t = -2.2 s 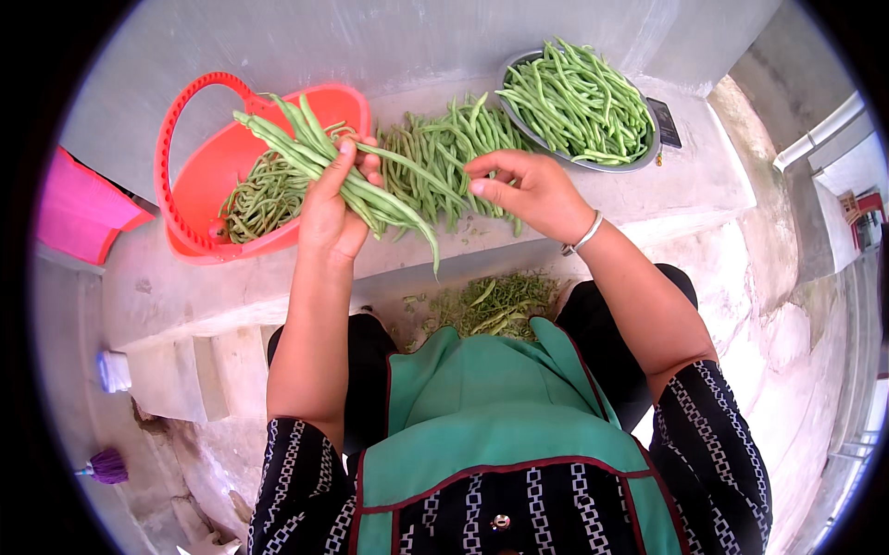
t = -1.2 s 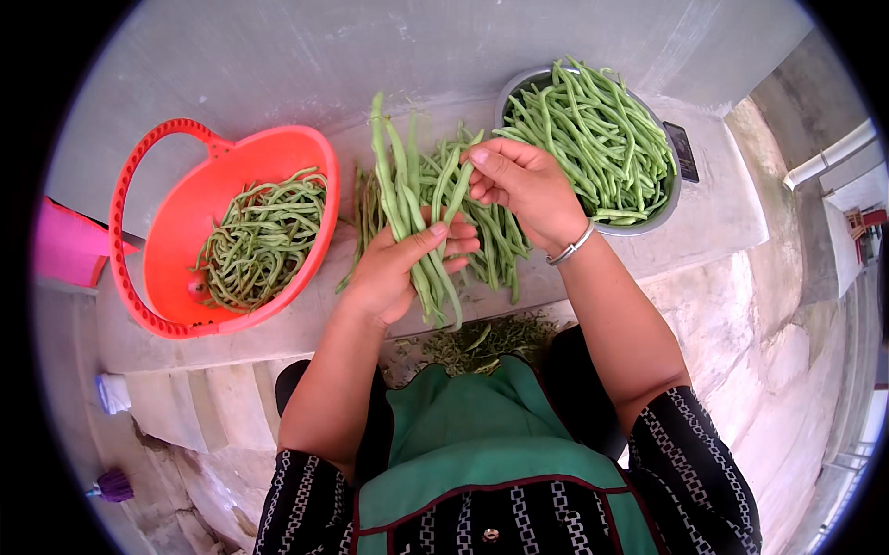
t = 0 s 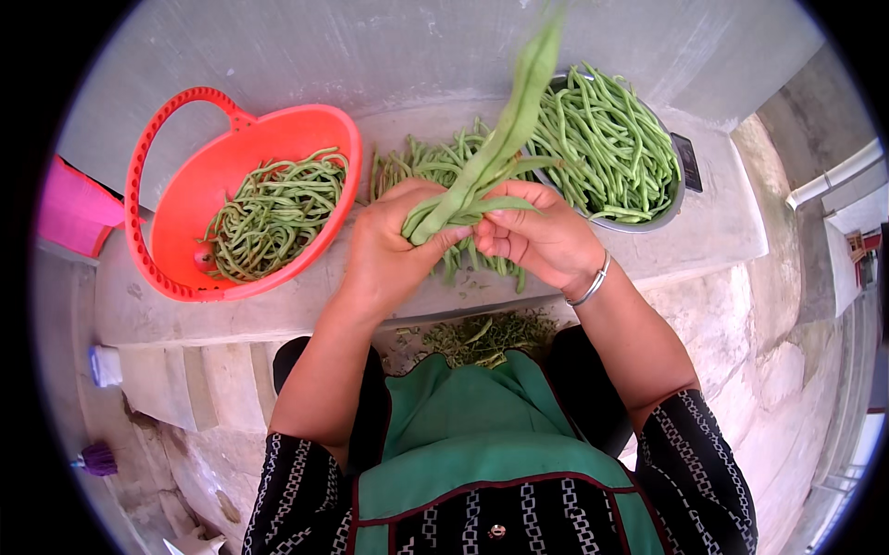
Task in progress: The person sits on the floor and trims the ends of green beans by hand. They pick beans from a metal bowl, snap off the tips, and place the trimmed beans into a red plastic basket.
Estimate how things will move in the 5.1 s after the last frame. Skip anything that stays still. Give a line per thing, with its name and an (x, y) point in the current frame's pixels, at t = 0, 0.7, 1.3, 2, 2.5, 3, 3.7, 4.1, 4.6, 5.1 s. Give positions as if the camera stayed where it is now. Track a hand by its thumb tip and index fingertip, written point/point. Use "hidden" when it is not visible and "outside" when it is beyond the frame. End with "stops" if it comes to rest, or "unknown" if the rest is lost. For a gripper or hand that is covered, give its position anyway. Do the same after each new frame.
bunch of green beans: (472, 173) (299, 167) (366, 186) (379, 174) (439, 176) (464, 184) (353, 184) (405, 187) (417, 180) (449, 178)
green bean: (489, 205) (395, 161) hidden hidden hidden hidden hidden hidden hidden hidden
green bean: hidden hidden hidden (480, 193) (486, 277) (478, 216) (406, 190) hidden hidden hidden
green bean: hidden hidden hidden hidden hidden hidden hidden hidden (478, 233) (433, 280)
left hand: (461, 223)/(449, 199) (330, 151)/(324, 156) (392, 170)/(403, 162) (415, 180)/(423, 173) (473, 227)/(470, 216) (470, 260)/(469, 240) (375, 155)/(389, 152) (436, 186)/(445, 190) (463, 204)/(464, 202) (472, 225)/(471, 230)
right hand: (494, 202)/(477, 205) (500, 199)/(498, 187) (514, 196)/(514, 184) (531, 158)/(529, 162) (497, 195)/(491, 186) (501, 214)/(491, 223) (466, 221)/(454, 237) (499, 190)/(491, 189) (501, 179)/(496, 187) (487, 205)/(490, 202)

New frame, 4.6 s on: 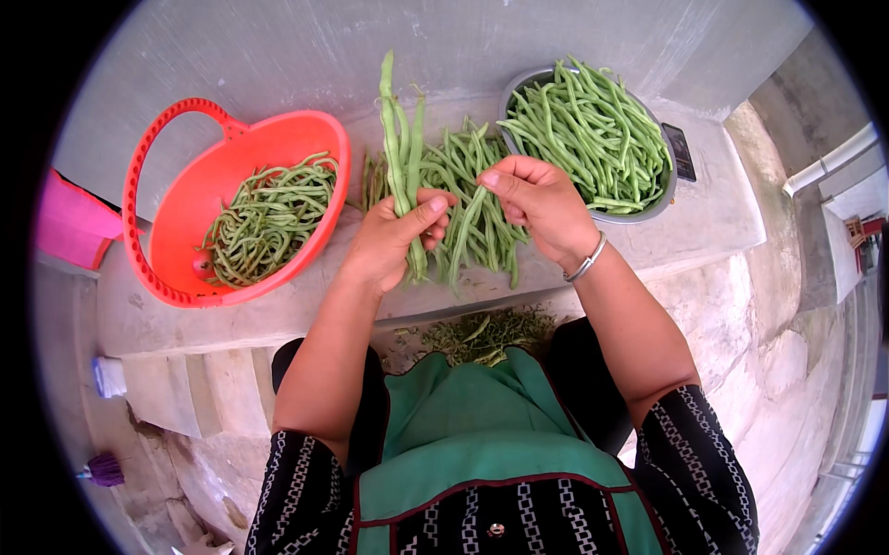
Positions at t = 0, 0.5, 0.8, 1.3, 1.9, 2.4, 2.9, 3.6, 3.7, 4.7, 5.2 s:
bunch of green beans: (404, 180) (435, 177) (430, 178) (309, 168) (283, 173) (346, 156) (302, 168) (440, 190) (449, 195) (454, 164) (262, 168)
green bean: (465, 229) (423, 278) (438, 299) (386, 223) (368, 199) (450, 198) (393, 180) hidden hidden hidden hidden
green bean: hidden hidden hidden hidden hidden hidden hidden (466, 178) (472, 195) (469, 270) (370, 198)
left hand: (449, 201)/(452, 200) (460, 221)/(460, 227) (455, 220)/(458, 227) (333, 151)/(347, 157) (302, 150)/(312, 155) (399, 172)/(393, 175) (325, 153)/(334, 159) (462, 233)/(474, 220) (466, 235)/(477, 224) (473, 229)/(475, 218) (302, 149)/(303, 144)
right hand: (486, 175)/(482, 183) (473, 202)/(476, 198) (470, 203)/(473, 200) (479, 216)/(465, 225) (458, 227)/(460, 241) (539, 129)/(531, 143) (470, 224)/(465, 195) (495, 154)/(489, 142) (501, 153)/(495, 147) (474, 180)/(472, 182) (478, 190)/(478, 224)

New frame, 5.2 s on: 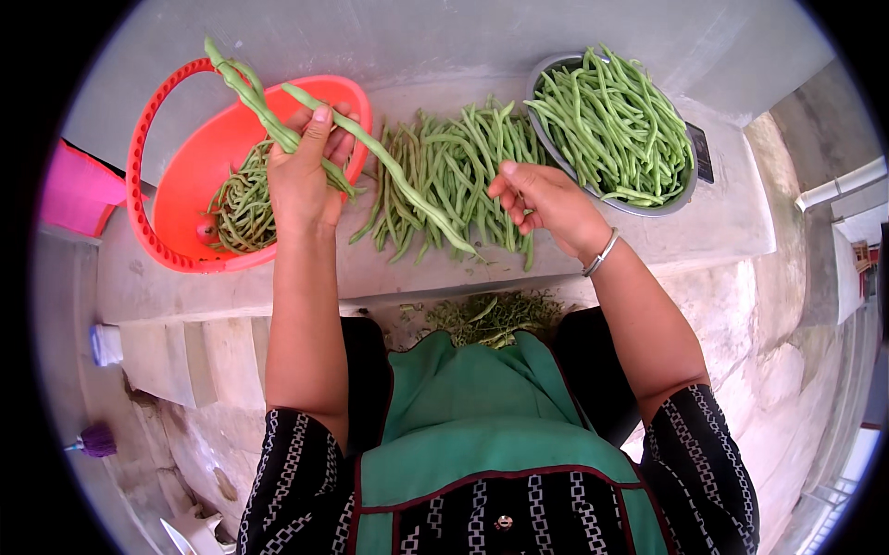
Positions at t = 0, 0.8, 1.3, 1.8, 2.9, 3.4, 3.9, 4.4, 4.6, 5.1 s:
bunch of green beans: (278, 128) (393, 136) (406, 80) (507, 157) (515, 164) (485, 134) (358, 113) (444, 102) (375, 90) hidden
green bean: (390, 165) (440, 221) hidden hidden hidden hidden hidden hidden hidden hidden
green bean: hidden hidden hidden hidden (505, 180) (476, 162) (410, 139) (479, 161) (437, 141) (500, 152)
left hand: (322, 109)/(323, 105) (434, 140)/(430, 138) (445, 100)/(439, 91) (514, 202)/(511, 197) (464, 197)/(459, 183) (449, 183)/(455, 178) (377, 117)/(392, 111) (472, 160)/(474, 142) (412, 130)/(415, 124) (434, 141)/(444, 140)
right hand: (505, 166)/(501, 200) (438, 367)/(446, 349) (493, 316)/(491, 308) (541, 136)/(534, 141) (549, 180)/(538, 182) (594, 136)/(582, 132) (499, 209)/(501, 188) (535, 147)/(526, 167) (491, 235)/(505, 238) (503, 190)/(503, 184)

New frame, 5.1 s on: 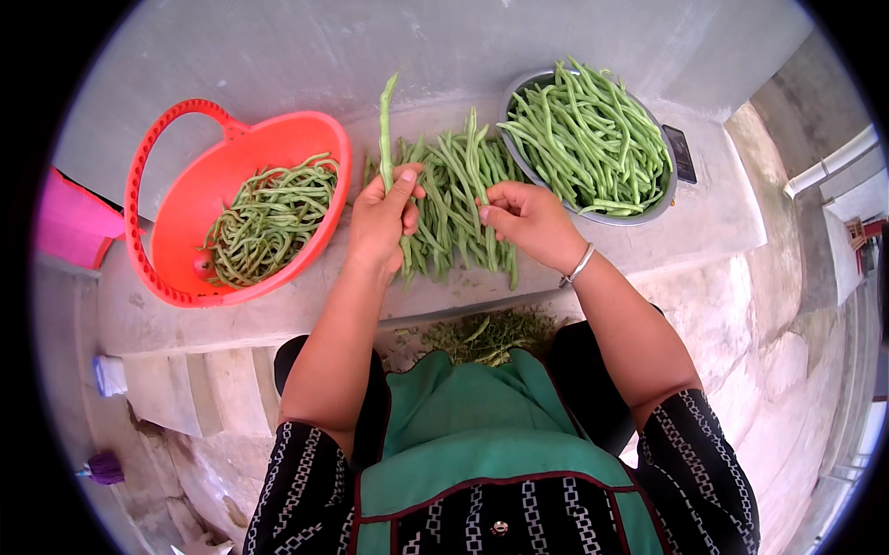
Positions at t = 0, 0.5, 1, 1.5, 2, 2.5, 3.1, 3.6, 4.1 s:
long green bean: (388, 166) (459, 201) (457, 268) (456, 260) (453, 259) (455, 289) (346, 211) (365, 213) (475, 253)
left hand: (412, 172)/(422, 170) (455, 240)/(463, 232) (469, 265)/(467, 250) (463, 275)/(461, 252) (467, 266)/(472, 249) (462, 298)/(459, 267) (203, 186)/(218, 157) (253, 184)/(203, 151) (480, 270)/(473, 239)
right hand: (481, 214)/(481, 208) (533, 134)/(516, 138) (474, 253)/(467, 245) (491, 258)/(489, 250) (496, 254)/(501, 249) (488, 282)/(482, 282) (509, 227)/(485, 197) (530, 235)/(527, 217) (520, 246)/(512, 232)

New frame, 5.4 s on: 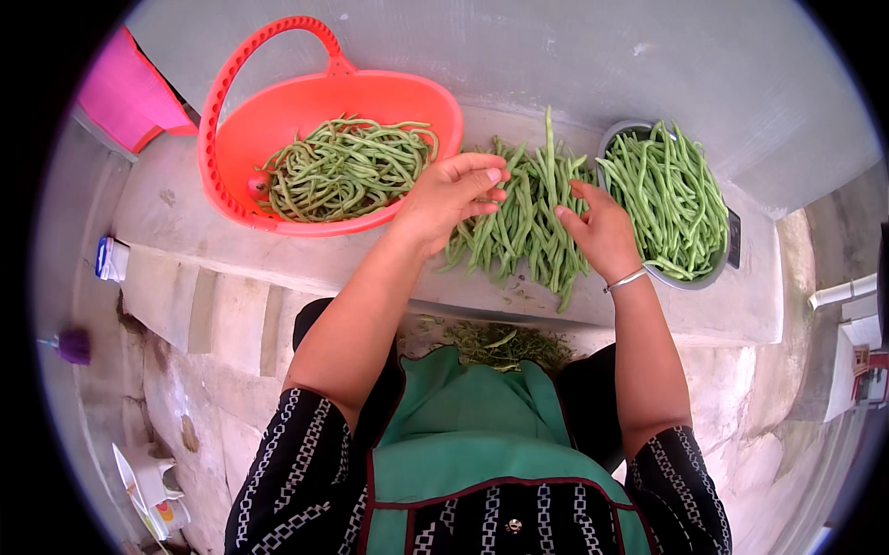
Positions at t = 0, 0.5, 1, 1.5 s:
small handful of green beans: hidden hidden (370, 130) (289, 32)
left hand: (495, 171)/(504, 166) (365, 130)/(374, 118) (364, 139)/(375, 126) (294, 16)/(295, 15)
right hand: (563, 207)/(570, 191) (451, 189)/(444, 176) (496, 209)/(488, 199) (530, 230)/(522, 220)

